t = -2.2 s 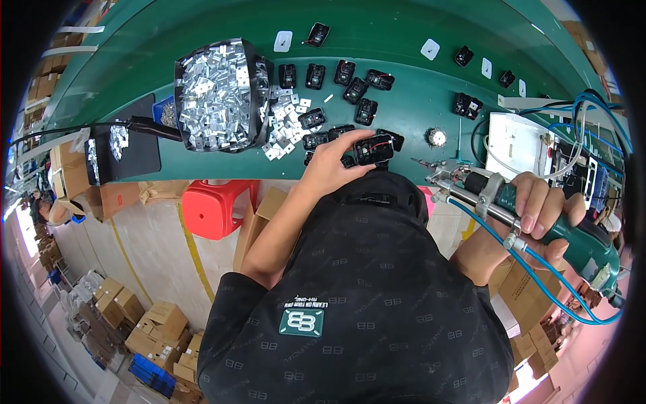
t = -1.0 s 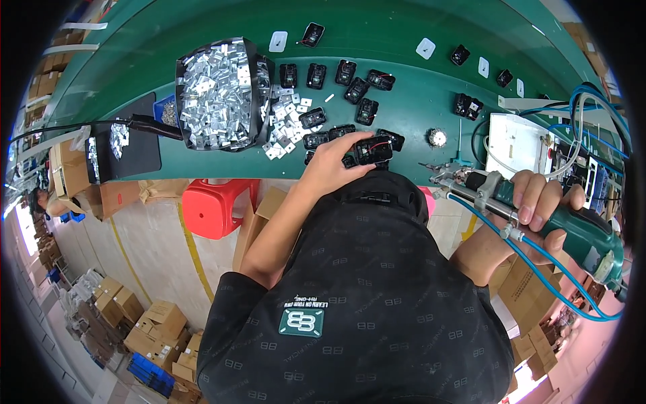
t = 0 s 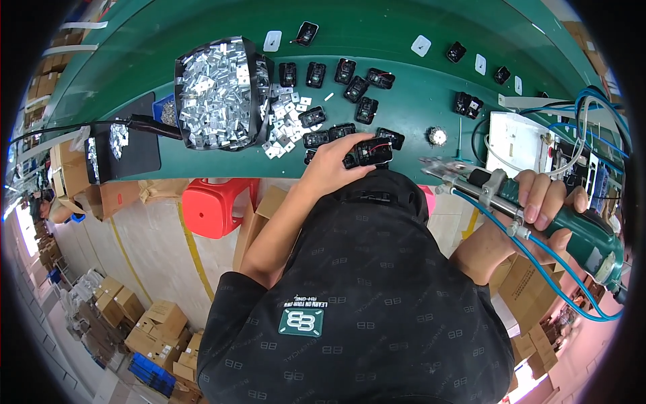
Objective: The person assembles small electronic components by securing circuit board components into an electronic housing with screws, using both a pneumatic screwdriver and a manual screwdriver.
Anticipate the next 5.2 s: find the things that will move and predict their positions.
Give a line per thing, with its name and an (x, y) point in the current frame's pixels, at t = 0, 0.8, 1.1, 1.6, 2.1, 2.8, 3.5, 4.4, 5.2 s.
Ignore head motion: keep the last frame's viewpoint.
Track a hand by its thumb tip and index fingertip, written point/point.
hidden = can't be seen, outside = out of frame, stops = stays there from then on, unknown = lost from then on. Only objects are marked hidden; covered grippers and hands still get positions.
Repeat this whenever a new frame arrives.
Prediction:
green pneumatic screwdriver: (550, 217) (548, 218) (550, 218) (549, 217) (552, 216) (548, 213) (550, 216) (557, 224) (556, 238)
black plastic electronic housing: (374, 152) (374, 154) (375, 155) (374, 153) (364, 138) (353, 121) (346, 111) stops
right hand: (562, 249)/(579, 201) (559, 254)/(578, 191) (561, 246)/(572, 197) (561, 253)/(577, 203) (566, 251)/(586, 185) (558, 239)/(578, 178) (560, 245)/(582, 185) (565, 248)/(585, 197) (573, 286)/(602, 226)

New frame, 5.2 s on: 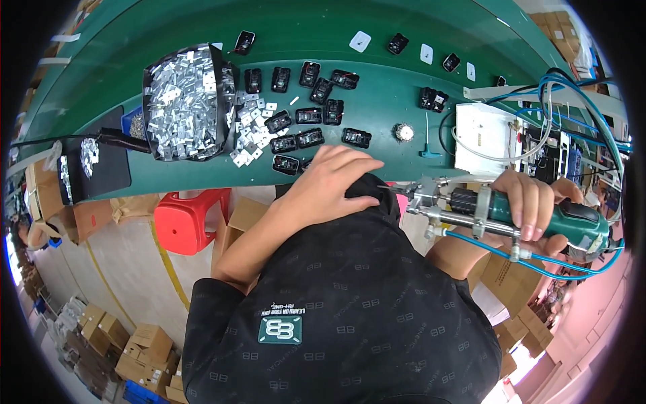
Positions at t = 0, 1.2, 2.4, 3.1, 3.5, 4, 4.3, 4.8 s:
green pneumatic screwdriver: (535, 213) (465, 146) (479, 116) (479, 116) (479, 116) (479, 116) (479, 116) hidden
left hand: (370, 203)/(379, 164) (330, 169)/(335, 158) (295, 149)/(294, 139) (303, 153)/(304, 142) (310, 163)/(312, 151) (322, 178)/(325, 167) (290, 201)/(290, 189) (194, 216)/(194, 208)
right hand: (560, 255)/(581, 192) (430, 150)/(446, 126) (533, 152)/(535, 159) (541, 168)/(544, 163) (502, 189)/(502, 180) (450, 139)/(447, 132) (448, 142)/(445, 136) (276, 68)/(274, 67)

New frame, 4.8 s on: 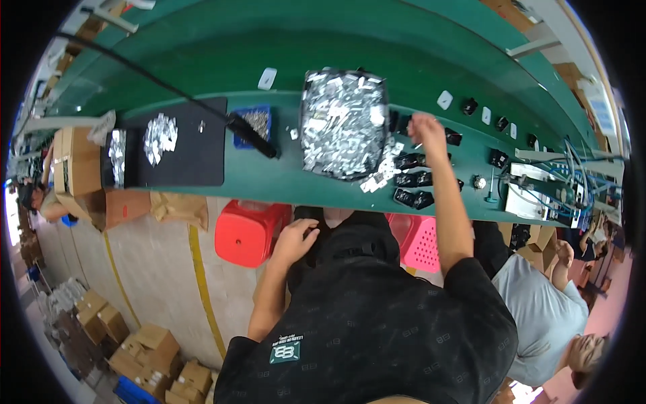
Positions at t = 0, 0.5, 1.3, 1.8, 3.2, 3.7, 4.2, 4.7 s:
black plastic electronic housing: hidden hidden hidden hidden (298, 285) (263, 262) (192, 196) (193, 147)
left hand: (316, 231)/(315, 223) (312, 280)/(310, 277) (290, 268)/(290, 265) (300, 267)/(301, 264) (296, 266)/(301, 262) (266, 254)/(274, 241) (204, 198)/(202, 179) (205, 159)/(202, 144)
right hand: (416, 120)/(413, 118) (373, 74)/(367, 63) (490, 132)/(494, 123) (378, 221)/(383, 217) (308, 290)/(297, 273) (281, 270)/(267, 239) (309, 221)/(308, 207) unknown

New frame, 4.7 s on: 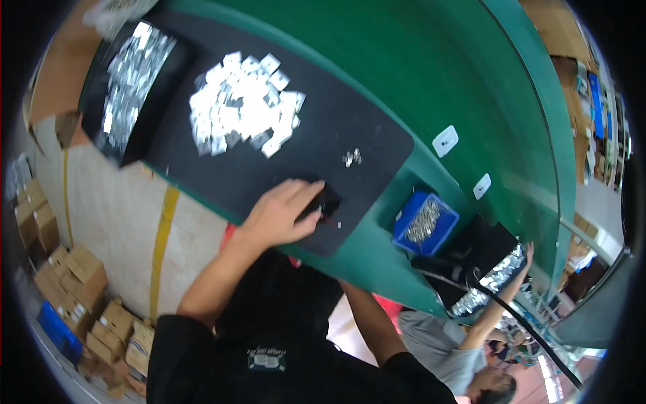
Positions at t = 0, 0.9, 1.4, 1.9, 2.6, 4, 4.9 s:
black plastic electronic housing: (321, 203) (307, 207) (317, 203) (325, 205) (325, 205) (329, 200) (322, 200)
black electric screwdriver: (441, 270) (441, 270) (441, 270) (441, 270) (453, 266) (447, 326) (462, 302)
left hand: (315, 215)/(322, 185) (293, 230)/(300, 198) (307, 215)/(316, 186) (280, 161)/(276, 140) (279, 178)/(281, 172) (328, 201)/(342, 186) (322, 195)/(336, 183)

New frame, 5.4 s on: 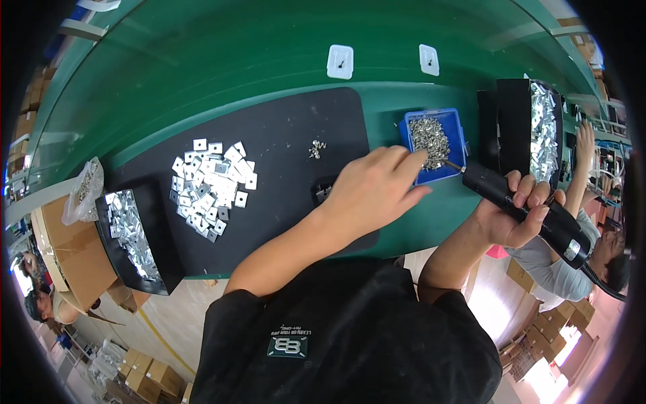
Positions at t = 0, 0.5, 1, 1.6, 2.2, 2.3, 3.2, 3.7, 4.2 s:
black electric screwdriver: (527, 212) (539, 208) (539, 281) (461, 344) (444, 317) (443, 306) (388, 255) (378, 236) (377, 253)
small silver screw: hidden hidden (445, 199) (389, 256) (364, 251) (363, 250) hidden hidden hidden
left hand: (418, 190)/(416, 160) (436, 157)/(434, 149) (436, 202)/(441, 194) (386, 255)/(387, 250) (361, 249)/(359, 248) (359, 247)/(356, 246) (335, 216)/(326, 178) stops
right hand: (544, 213)/(561, 195) (540, 200)/(561, 186) (546, 289)/(573, 262) (473, 361)/(510, 343) (469, 332)/(504, 299) (470, 319)/(501, 283) (400, 252)/(430, 213) (375, 226)/(414, 192) (353, 244)/(384, 220)

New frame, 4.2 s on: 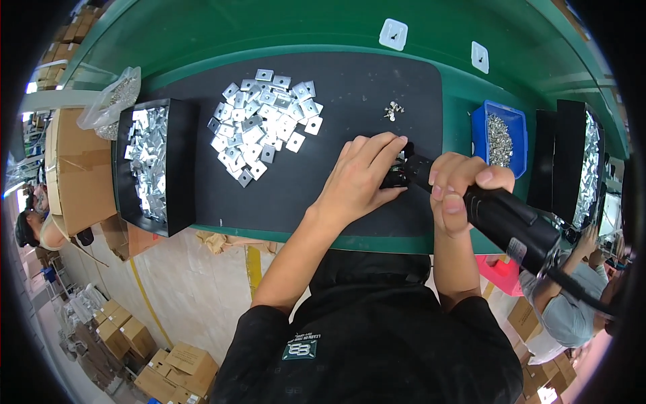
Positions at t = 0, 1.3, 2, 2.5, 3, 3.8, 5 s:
black plastic electronic housing: (398, 166) (349, 19) (321, 18) stops
black electric screwdriver: (485, 205) (548, 158) (546, 157) (549, 161) (567, 192) (569, 206) (571, 192)
left hand: (395, 189)/(404, 142) (349, 42)/(338, 6) (363, 48)/(377, 16) (354, 67)/(359, 36) (318, 164)/(319, 158) (440, 124)/(445, 113) (461, 121)/(464, 109)
right hand: (445, 200)/(485, 177) (534, 175)/(526, 138) (531, 174)/(525, 136) (534, 176)/(527, 139) (567, 202)/(580, 169) (553, 182)/(573, 174) (560, 174)/(574, 162)

